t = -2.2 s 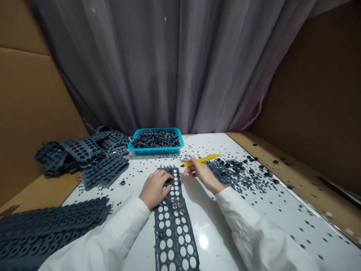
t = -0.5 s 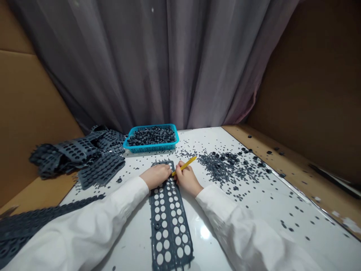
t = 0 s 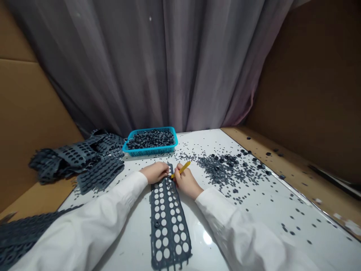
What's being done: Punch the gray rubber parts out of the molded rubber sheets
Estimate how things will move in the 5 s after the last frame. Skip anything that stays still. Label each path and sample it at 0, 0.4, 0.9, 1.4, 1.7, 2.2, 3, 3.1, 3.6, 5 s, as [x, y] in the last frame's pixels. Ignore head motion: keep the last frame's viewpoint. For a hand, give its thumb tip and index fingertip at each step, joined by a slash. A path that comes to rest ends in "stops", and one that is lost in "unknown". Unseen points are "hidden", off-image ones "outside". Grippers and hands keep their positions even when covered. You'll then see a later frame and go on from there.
yellow craft knife: [181, 170] [189, 167] [185, 167] [181, 167] [180, 168] [180, 169] [182, 167] [182, 167] [183, 169] [180, 169]

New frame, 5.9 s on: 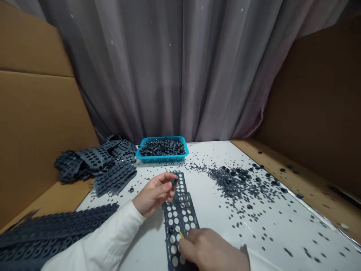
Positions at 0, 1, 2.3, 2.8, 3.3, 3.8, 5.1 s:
yellow craft knife: [182, 236] [228, 232] [194, 181] [196, 180] [201, 179] [194, 177] [196, 176]
gray rubber sheet with punched holes: [180, 215] [178, 236] [179, 227] [179, 226] stops
small round gray rubber part: [174, 181] [168, 196] hidden hidden hidden hidden hidden
left hand: [172, 183]/[174, 179] [168, 192]/[176, 197] [178, 192]/[182, 189] [181, 187]/[180, 193] [174, 171]/[175, 172] [178, 186]/[180, 183] [177, 179]/[179, 178]
right hand: [186, 265]/[188, 253] [201, 208]/[200, 214] [186, 183]/[184, 189] [186, 182]/[185, 190] [187, 181]/[184, 185] [185, 180]/[184, 185] [185, 177]/[183, 180]

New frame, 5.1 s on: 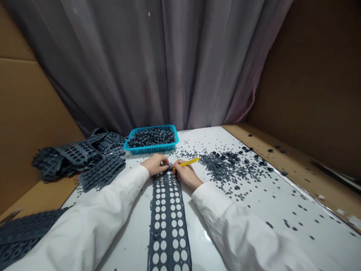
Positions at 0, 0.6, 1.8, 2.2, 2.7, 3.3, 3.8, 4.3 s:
yellow craft knife: [186, 163] [184, 162] [190, 165] [191, 167] [179, 173] [182, 173] [177, 177] [191, 160]
gray rubber sheet with punched holes: [168, 210] [168, 210] [168, 196] stops
small round gray rubber part: hidden hidden [168, 149] [171, 156] [166, 164] [162, 168] [161, 171] hidden
left hand: [167, 167]/[169, 167] [168, 169]/[170, 171] [168, 144]/[171, 151] [171, 151]/[172, 161] [167, 165]/[166, 175] [162, 169]/[165, 177] [164, 164]/[169, 169] [150, 125]/[151, 126]
right hand: [175, 166]/[173, 168] [175, 165]/[174, 169] [178, 161]/[175, 163] [176, 155]/[182, 157] [167, 165]/[176, 165] [166, 168]/[177, 166] [163, 173]/[174, 170] [181, 149]/[189, 153]

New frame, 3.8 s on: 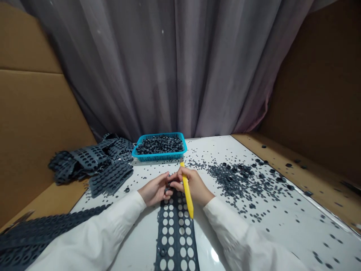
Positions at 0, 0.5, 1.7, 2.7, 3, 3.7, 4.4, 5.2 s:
yellow craft knife: [187, 190] [201, 172] [199, 170] [209, 147] [233, 121] [251, 158] [70, 242] [139, 221]
gray rubber sheet with punched holes: [176, 225] [176, 225] [176, 225] [195, 188] [210, 153] [219, 149] stops
gray rubber sheet with molded buttons: [111, 178] [111, 178] [111, 178] [111, 178] [111, 178] [111, 178] [111, 178] [101, 181]
left hand: [173, 174]/[178, 180] [159, 133]/[159, 134] [144, 138]/[144, 137] [185, 211]/[183, 195] [193, 166]/[195, 169] [191, 245]/[204, 226] [50, 250]/[66, 228] [103, 176]/[103, 172]
right hand: [172, 184]/[183, 182] [191, 159]/[199, 165] [188, 165]/[195, 168] [202, 145]/[206, 143] [227, 122]/[230, 120] [242, 156]/[249, 159] [99, 237]/[108, 227] [146, 199]/[146, 202]

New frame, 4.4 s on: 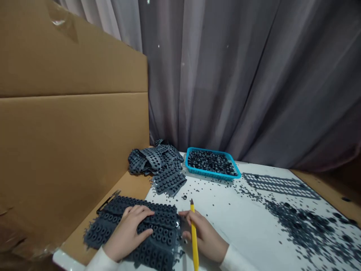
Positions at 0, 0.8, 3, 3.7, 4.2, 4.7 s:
yellow craft knife: [194, 237] [229, 230] [260, 229] [268, 240] stops
gray rubber sheet with molded buttons: [170, 181] [169, 182] [222, 171] [216, 208] [211, 233] [213, 239]
left hand: [150, 229]/[155, 215] [166, 178]/[164, 174] [228, 151]/[216, 149] unknown
right hand: [185, 234]/[189, 229] [220, 217]/[215, 219] [258, 248]/[253, 244] outside outside outside

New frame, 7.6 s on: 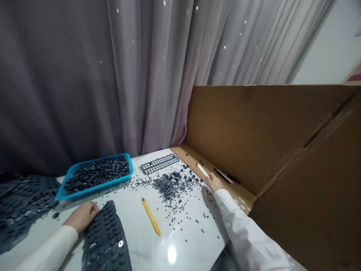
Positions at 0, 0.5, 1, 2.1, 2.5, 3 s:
slim white tool: [204, 172] [189, 191] [153, 239] outside outside outside
left hand: [101, 208]/[96, 213] [102, 199]/[102, 195] outside outside outside outside

